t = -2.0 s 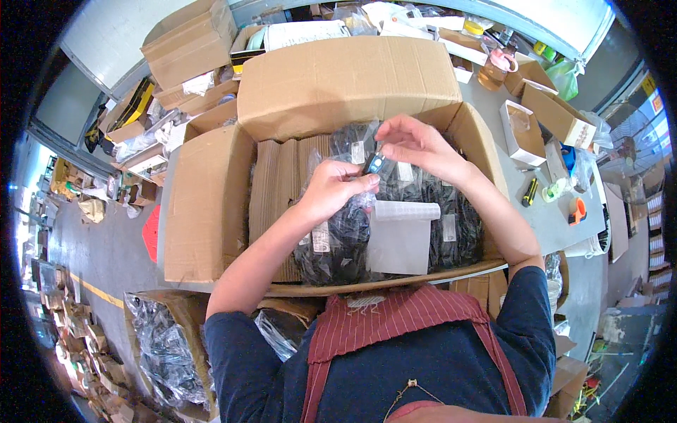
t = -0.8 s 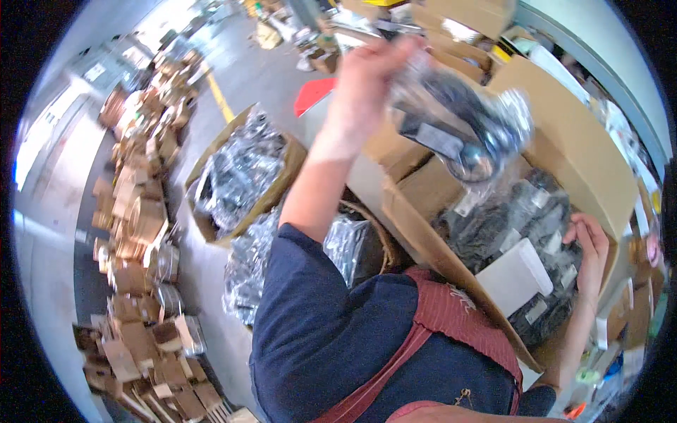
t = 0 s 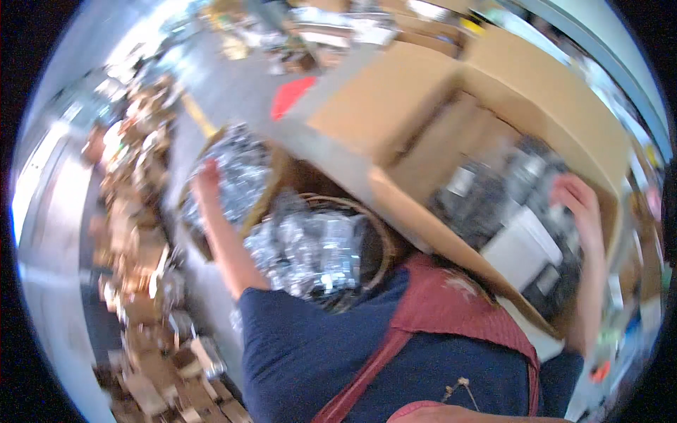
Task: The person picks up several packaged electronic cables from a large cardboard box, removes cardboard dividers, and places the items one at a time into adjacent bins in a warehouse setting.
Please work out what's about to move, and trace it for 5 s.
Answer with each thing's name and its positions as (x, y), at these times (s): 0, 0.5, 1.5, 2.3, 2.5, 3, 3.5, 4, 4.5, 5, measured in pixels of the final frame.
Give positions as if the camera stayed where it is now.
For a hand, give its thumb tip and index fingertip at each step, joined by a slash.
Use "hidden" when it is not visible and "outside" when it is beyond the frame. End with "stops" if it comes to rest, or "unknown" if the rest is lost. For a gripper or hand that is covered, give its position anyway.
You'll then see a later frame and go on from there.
white sticker sheet: (521, 249) (520, 255) (532, 219) (519, 235) (518, 234) (518, 247) stops
left hand: (216, 161)/(219, 158) (477, 137)/(484, 124) (539, 181)/(539, 174) (536, 192)/(532, 189) (537, 190)/(534, 190) (520, 170)/(531, 162) (493, 146)/(480, 140) (516, 152)/(509, 153) (511, 177)/(499, 174) (527, 189)/(521, 183)
right hand: (561, 197)/(557, 190) (534, 254)/(535, 221) (562, 206)/(564, 189) (554, 202)/(556, 198) (555, 204)/(555, 201) (571, 196)/(573, 191) (570, 196)/(573, 191) (567, 196)/(571, 192) (567, 199)/(570, 194) (579, 200)/(580, 196)

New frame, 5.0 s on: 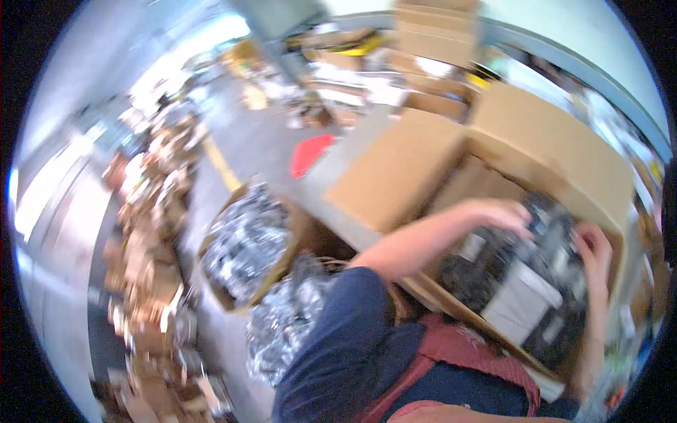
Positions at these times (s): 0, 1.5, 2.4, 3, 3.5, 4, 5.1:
black power cable in clear plastic bag: (478, 262) (516, 265) (516, 270) (554, 258) (291, 178) (255, 241) hidden
black power cable in clear plastic bag: (543, 215) (543, 215) (543, 215) (543, 215) (543, 215) (543, 215) (491, 207)
left hand: (527, 242)/(522, 235) (548, 239)/(539, 242) (542, 251)/(536, 255) (531, 179)/(533, 193) (201, 153)/(219, 146) (254, 219)/(250, 211) (471, 195)/(461, 195)
right hand: (579, 240)/(580, 236) (562, 244)/(563, 240) (557, 251)/(569, 259) (579, 240)/(585, 249) (569, 247)/(578, 258) (567, 240)/(563, 250) (593, 219)/(583, 227)

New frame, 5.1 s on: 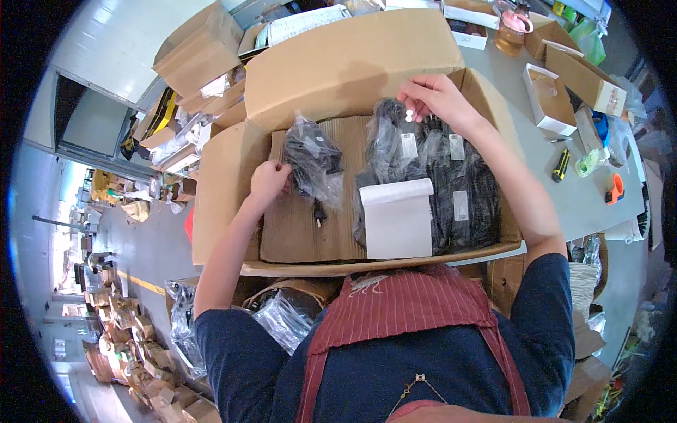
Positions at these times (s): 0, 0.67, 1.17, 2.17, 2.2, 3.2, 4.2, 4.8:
black power cable in clear plastic bag: (313, 161) (316, 153) (315, 151) (344, 197) (344, 198) (349, 196) (145, 264) (210, 322)
left hand: (294, 166)/(288, 173) (313, 191)/(317, 183) (321, 194)/(324, 179) (344, 147)/(353, 162) (345, 147)/(352, 164) (347, 153)/(363, 153) (110, 314)/(102, 297) (206, 336)/(206, 335)
right hand: (404, 86)/(403, 101) (404, 92)/(406, 106) (401, 101)/(402, 112) (361, 144)/(356, 129) (361, 144)/(355, 129) (369, 126)/(381, 107) (417, 110)/(422, 116) (421, 102)/(422, 107)

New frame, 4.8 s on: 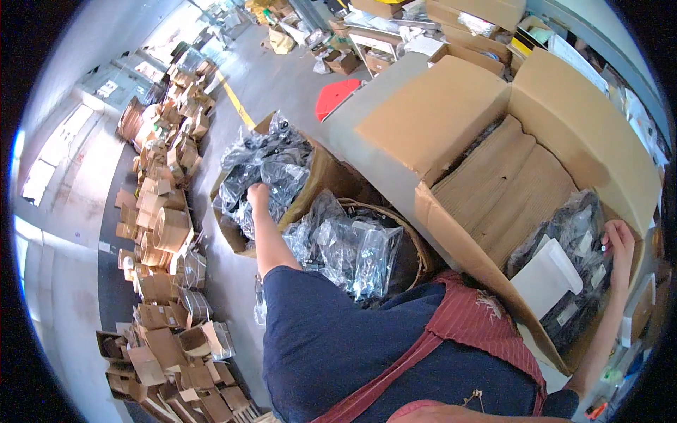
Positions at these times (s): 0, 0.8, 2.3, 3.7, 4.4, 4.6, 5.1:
black power cable in clear plastic bag: (575, 233) (575, 233) (568, 223) (545, 195) (530, 198) (526, 203) (533, 204)
left hand: (259, 188)/(258, 186) (234, 197)/(228, 195) (581, 195)/(562, 183) (566, 155)/(556, 146) (561, 179)/(551, 149) (551, 188)/(544, 155) (543, 187)/(551, 164)
right hand: (611, 221)/(606, 224) (623, 232)/(621, 232) (626, 215)/(620, 215) (623, 220)/(619, 219) (623, 217)/(618, 218) (624, 219)/(619, 220) (619, 214)/(612, 218)

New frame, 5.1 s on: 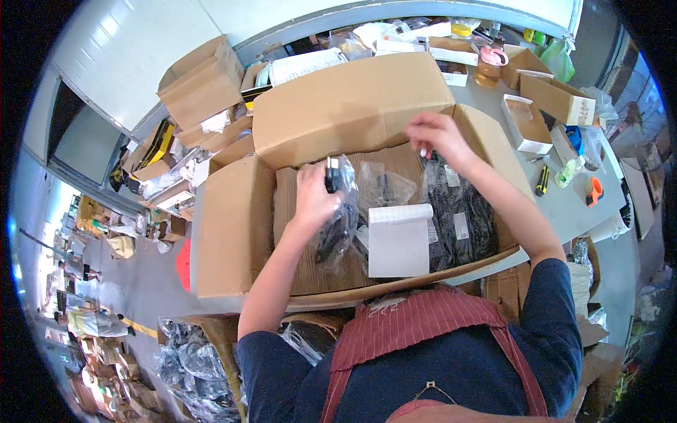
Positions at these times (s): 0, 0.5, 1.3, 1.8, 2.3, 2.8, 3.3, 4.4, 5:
black power cable in clear plastic bag: (338, 217) (339, 225) (337, 213) (345, 220) (345, 223) (348, 223) (359, 254) (350, 278) (342, 290)
left hand: (342, 191)/(331, 170) (328, 190)/(312, 177) (336, 178)/(326, 176) (341, 173)/(345, 163) (344, 176)/(344, 163) (352, 184)/(356, 175) (331, 197)/(341, 196) (310, 237)/(316, 229) (296, 254)/(303, 240)
right hand: (409, 130)/(410, 139) (362, 169)/(371, 170) (348, 161)/(341, 132) (345, 157)/(332, 134) (344, 161)/(328, 142) (356, 160)/(342, 130) (337, 170)/(322, 164) (311, 225)/(278, 206) (303, 202)/(296, 169)

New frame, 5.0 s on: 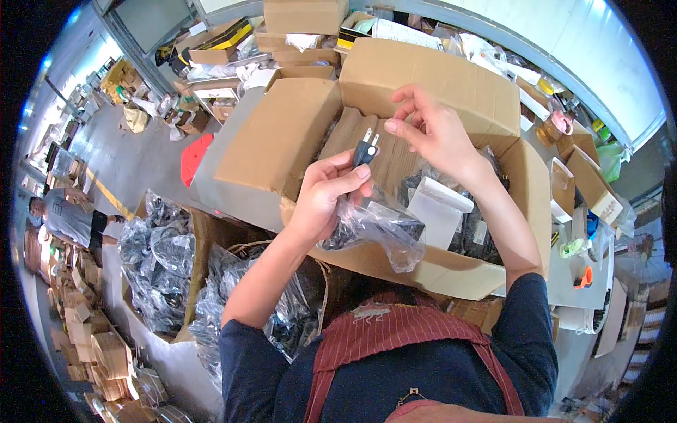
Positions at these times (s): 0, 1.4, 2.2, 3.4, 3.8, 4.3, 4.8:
white sticker sheet: (437, 210) (437, 210) (480, 207) (480, 207) (485, 214) (474, 211) (378, 110)
black power cable in clear plastic bag: (379, 227) (157, 249) hidden hidden hidden hidden hidden
left hand: (369, 169)/(376, 163) (177, 230)/(164, 221) (450, 193)/(454, 158) (459, 177)/(454, 175) (464, 172)/(461, 181) (453, 165)/(452, 171) (409, 128)/(400, 114)
right hand: (390, 133)/(398, 105) (474, 176)/(473, 159) (468, 194)/(471, 165) (475, 175)/(480, 168) (475, 181)/(477, 171) (490, 171)/(486, 165) (493, 166)/(488, 157)

